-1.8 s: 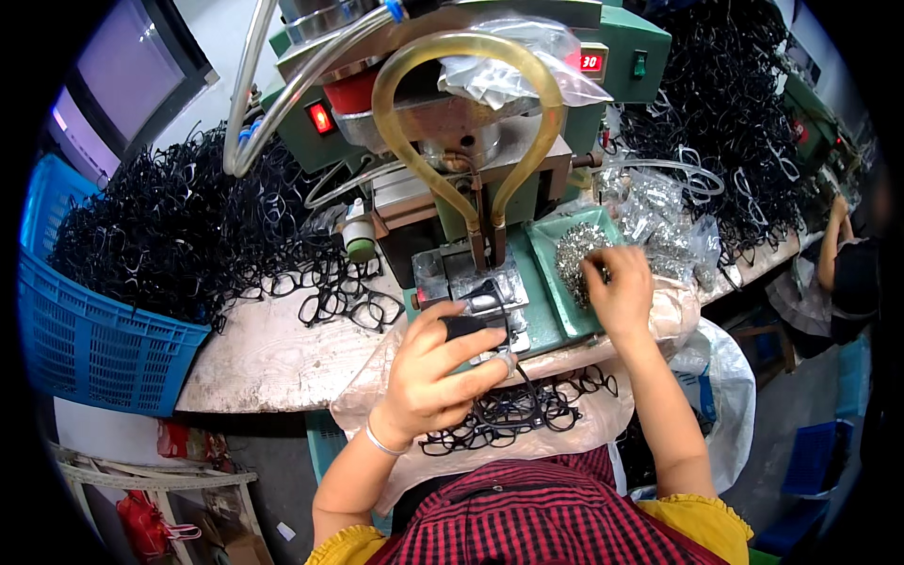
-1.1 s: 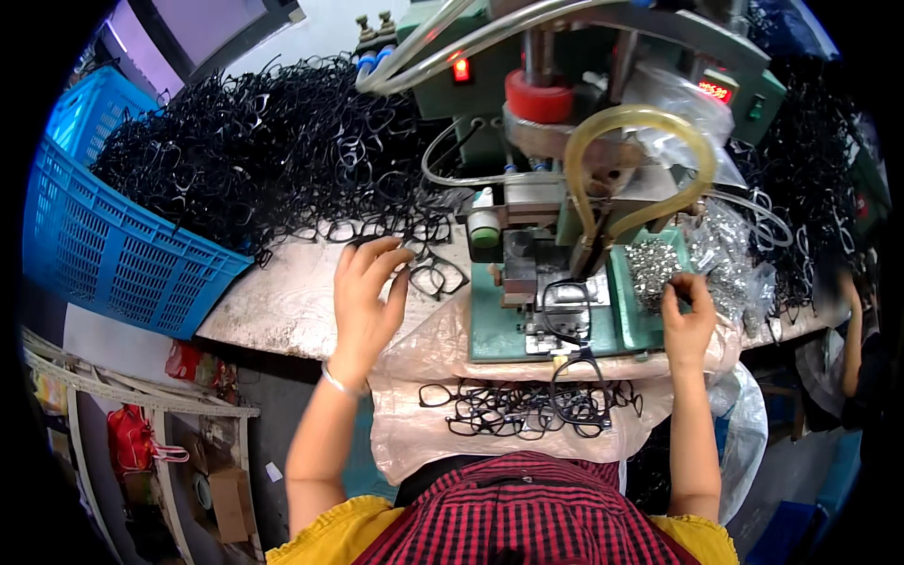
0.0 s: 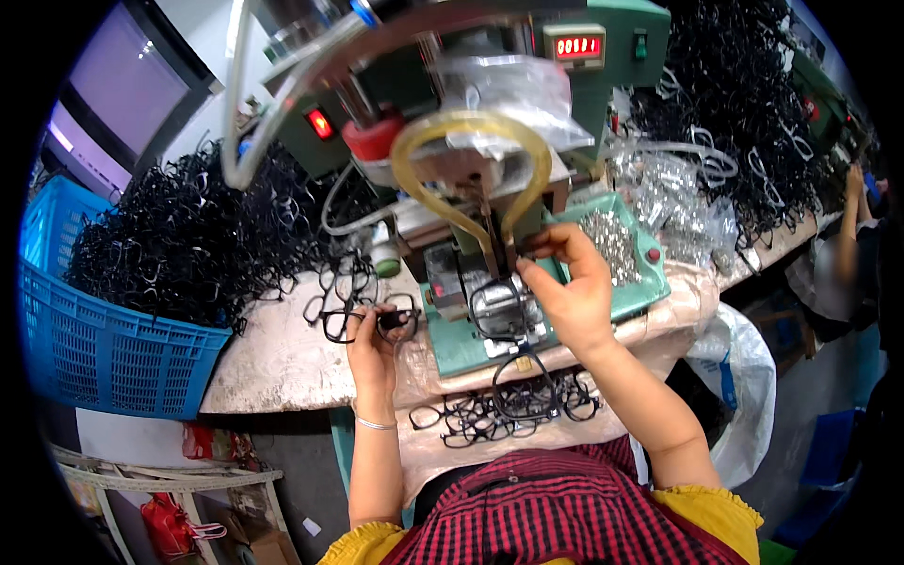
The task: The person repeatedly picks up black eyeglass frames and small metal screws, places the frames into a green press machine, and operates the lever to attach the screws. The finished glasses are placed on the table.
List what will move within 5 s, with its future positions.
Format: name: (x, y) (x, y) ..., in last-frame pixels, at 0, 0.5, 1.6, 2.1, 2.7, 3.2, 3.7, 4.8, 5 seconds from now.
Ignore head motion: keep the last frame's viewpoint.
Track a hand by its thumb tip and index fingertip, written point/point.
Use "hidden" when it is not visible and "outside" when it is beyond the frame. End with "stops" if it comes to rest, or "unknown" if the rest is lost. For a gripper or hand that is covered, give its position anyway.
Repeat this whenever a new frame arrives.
black eyeglass frame: (370, 323) (500, 415) (520, 349) (520, 349) hidden hidden hidden hidden hidden
black eyeglass frame: hidden (332, 302) (332, 302) (337, 309) (361, 277) (510, 335) (519, 352) stops
black eyeglass frame: (380, 307) (380, 307) (380, 307) (380, 307) (380, 307) (380, 307) (380, 307) (356, 310) (331, 318)
left hand: (366, 309)/(375, 307) (499, 349)/(518, 374) (373, 284)/(364, 282) (352, 310)/(349, 307) (393, 254)/(373, 299) (551, 366)/(546, 371) (364, 294)/(359, 291) (350, 304)/(348, 305) (320, 324)/(321, 305)
right hand: (522, 262)/(532, 240) (545, 272)/(538, 239) (604, 235)/(605, 227) (574, 282)/(568, 271) (509, 278)/(526, 230) (605, 258)/(610, 249) (626, 237)/(624, 228) (525, 265)/(537, 247) (519, 267)/(534, 238)

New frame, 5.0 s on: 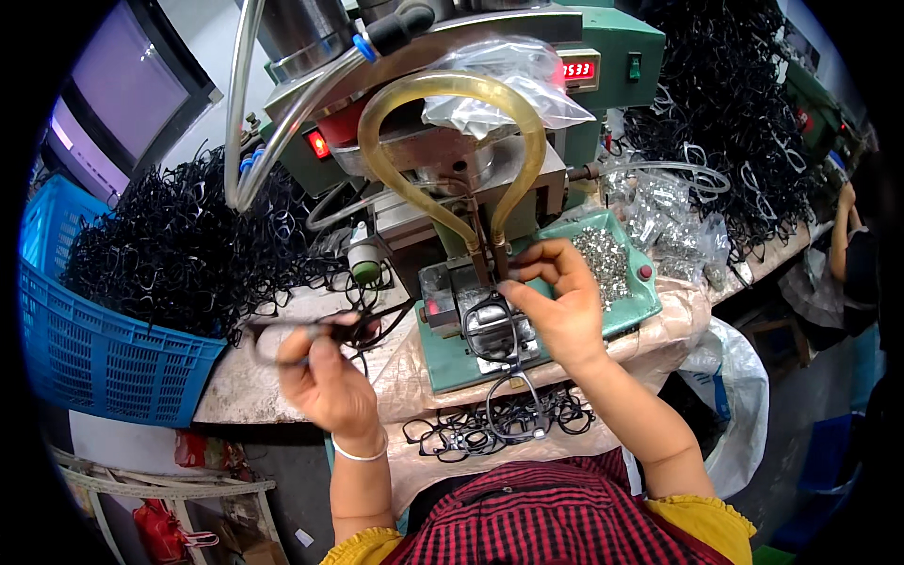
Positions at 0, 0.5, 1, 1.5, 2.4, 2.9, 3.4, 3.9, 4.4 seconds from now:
black eyeglass frame: (325, 336) (359, 354) (351, 274) (514, 357) (503, 366) (503, 366) hidden hidden hidden
black eyeglass frame: hidden hidden hidden (353, 329) (353, 329) (366, 320) (341, 350) (504, 360) (506, 366)
left hand: (314, 342)/(315, 325) (349, 374)/(359, 343) (359, 293)/(350, 270) (505, 382)/(513, 375) (344, 359)/(359, 341) (364, 305)/(362, 299) (348, 339)/(343, 313) (515, 375)/(519, 368) (387, 400)/(384, 394)
right hand: (507, 287)/(521, 258) (487, 292)/(511, 244) (498, 286)/(519, 223) (624, 298)/(633, 271) (592, 270)/(592, 261) (594, 311)/(589, 300) (497, 291)/(513, 239) (628, 287)/(632, 259) (598, 276)/(604, 271)

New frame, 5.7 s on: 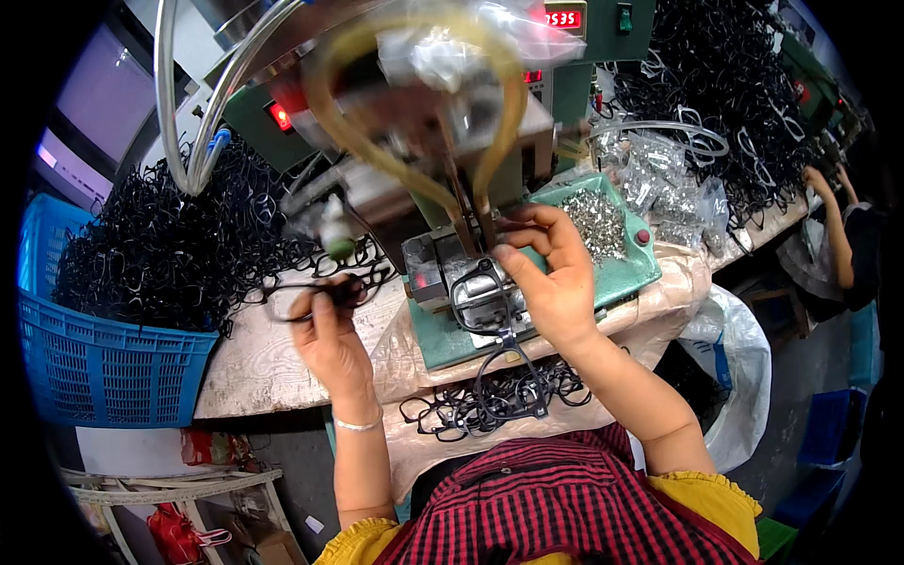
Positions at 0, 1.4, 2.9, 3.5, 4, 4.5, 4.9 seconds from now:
black eyeglass frame: (322, 297) (521, 334) hidden hidden hidden hidden hidden
black eyeglass frame: hidden (365, 278) (476, 334) (502, 340) stops
black eyeglass frame: hidden (333, 265) (333, 265) (333, 265) (333, 265) (344, 272) (338, 301)
left hand: (316, 300)/(317, 285) (323, 279)/(322, 279) (483, 369)/(483, 363) (505, 389)/(498, 362) (359, 274)/(350, 264) (343, 277)/(344, 266) (329, 277)/(337, 276)
right hand: (501, 250)/(513, 217) (599, 252)/(600, 246) (527, 252)/(534, 193) (591, 269)/(597, 267) (593, 238)/(593, 231) (552, 264)/(551, 247) (496, 255)/(514, 215)

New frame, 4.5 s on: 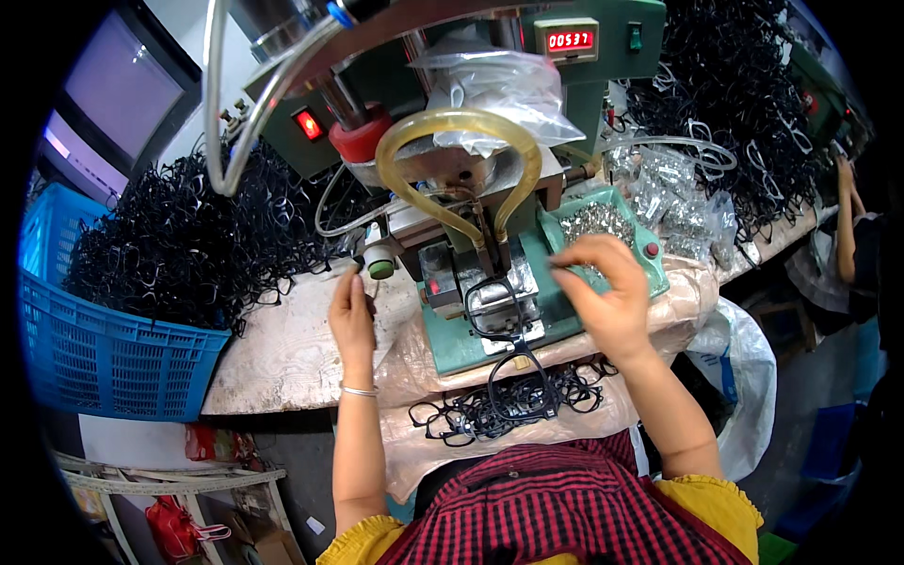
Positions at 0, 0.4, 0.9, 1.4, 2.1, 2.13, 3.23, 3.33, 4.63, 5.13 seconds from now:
black eyeglass frame: (362, 275) (356, 302) (518, 342) (537, 340) (537, 340) (537, 340) hidden hidden hidden hidden
black eyeglass frame: hidden hidden hidden hidden (356, 293) (359, 295) (433, 349) (506, 342) (514, 347) (514, 347)
left hand: (359, 280)/(360, 269) (348, 279)/(355, 278) (520, 320)/(540, 332) (446, 364)/(452, 355) (358, 293)/(355, 284) (361, 295)/(358, 286) (442, 354)/(456, 348) (497, 371)/(512, 365) (341, 312)/(341, 300) (363, 306)/(369, 299)
right hand: (564, 273)/(563, 256) (511, 263)/(528, 225) (596, 250)/(599, 234) (621, 248)/(616, 237) (662, 304)/(662, 294) (659, 304)/(659, 294) (566, 258)/(569, 211) (608, 236)/(615, 200) (660, 291)/(658, 280) (519, 261)/(533, 225)

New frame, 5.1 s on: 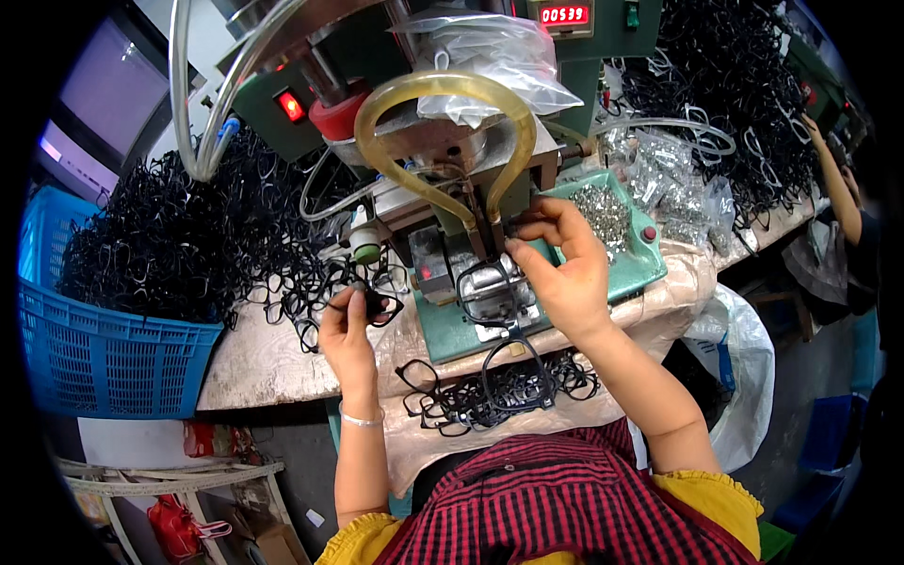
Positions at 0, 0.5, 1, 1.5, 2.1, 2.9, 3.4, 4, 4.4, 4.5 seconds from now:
black eyeglass frame: (364, 302) (501, 327) (514, 332) (509, 335) (509, 335) hidden hidden hidden hidden hidden
black eyeglass frame: hidden hidden (359, 308) (359, 308) (361, 290) (501, 332) stops
black eyeglass frame: hidden hidden hidden hidden hidden hidden hidden (348, 272) (339, 337) (433, 370)
left hand: (352, 297)/(358, 290) (508, 365)/(510, 352) (514, 377)/(511, 357) (324, 306)/(329, 287) (347, 277)/(360, 280) (510, 306)/(527, 321) (487, 348)/(527, 365) (366, 270)/(360, 265) (324, 291)/(337, 307) (437, 332)/(458, 343)
right hand: (510, 246)/(524, 209) (584, 233)/(582, 192) (592, 236)/(595, 224) (603, 225)/(600, 216) (538, 244)/(533, 231) (601, 222)/(607, 184) (599, 271)/(603, 264) (619, 260)/(618, 250) (590, 274)/(591, 258) (529, 246)/(536, 208)

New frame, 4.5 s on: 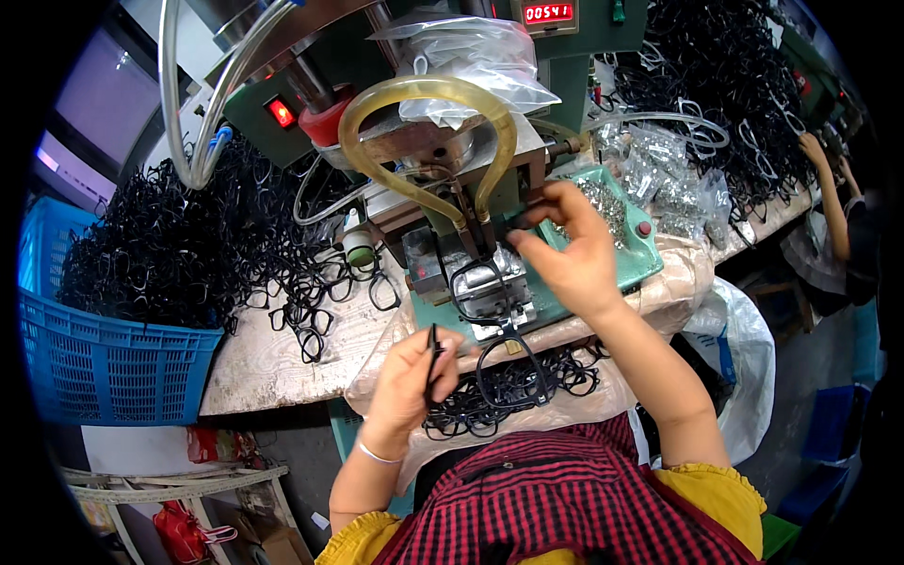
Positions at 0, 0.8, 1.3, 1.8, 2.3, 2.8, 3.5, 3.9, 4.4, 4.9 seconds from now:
black eyeglass frame: (431, 367) (441, 383) (445, 370) (498, 325) (503, 332) (502, 331) (502, 331) hidden hidden hidden
black eyeglass frame: (380, 280) (380, 280) (380, 280) (380, 280) (380, 280) (380, 280) (356, 292) (381, 350) (505, 328) (522, 330)
left hand: (435, 329)/(456, 340) (444, 404)/(481, 419) (389, 360)/(433, 361) (500, 344)/(514, 332) (485, 385)/(469, 356) (383, 268)/(353, 263) (351, 284)/(355, 280) (406, 377)/(410, 370) (500, 347)/(508, 337) (352, 292)/(355, 284)
right hand: (525, 242)/(532, 205) (511, 311)/(504, 282) (507, 379)/(504, 361) (626, 207)/(626, 190) (608, 261)/(611, 256) (590, 245)/(590, 237) (506, 240)/(517, 204) (497, 259)/(506, 202) (602, 265)/(607, 259) (603, 242)/(601, 231)

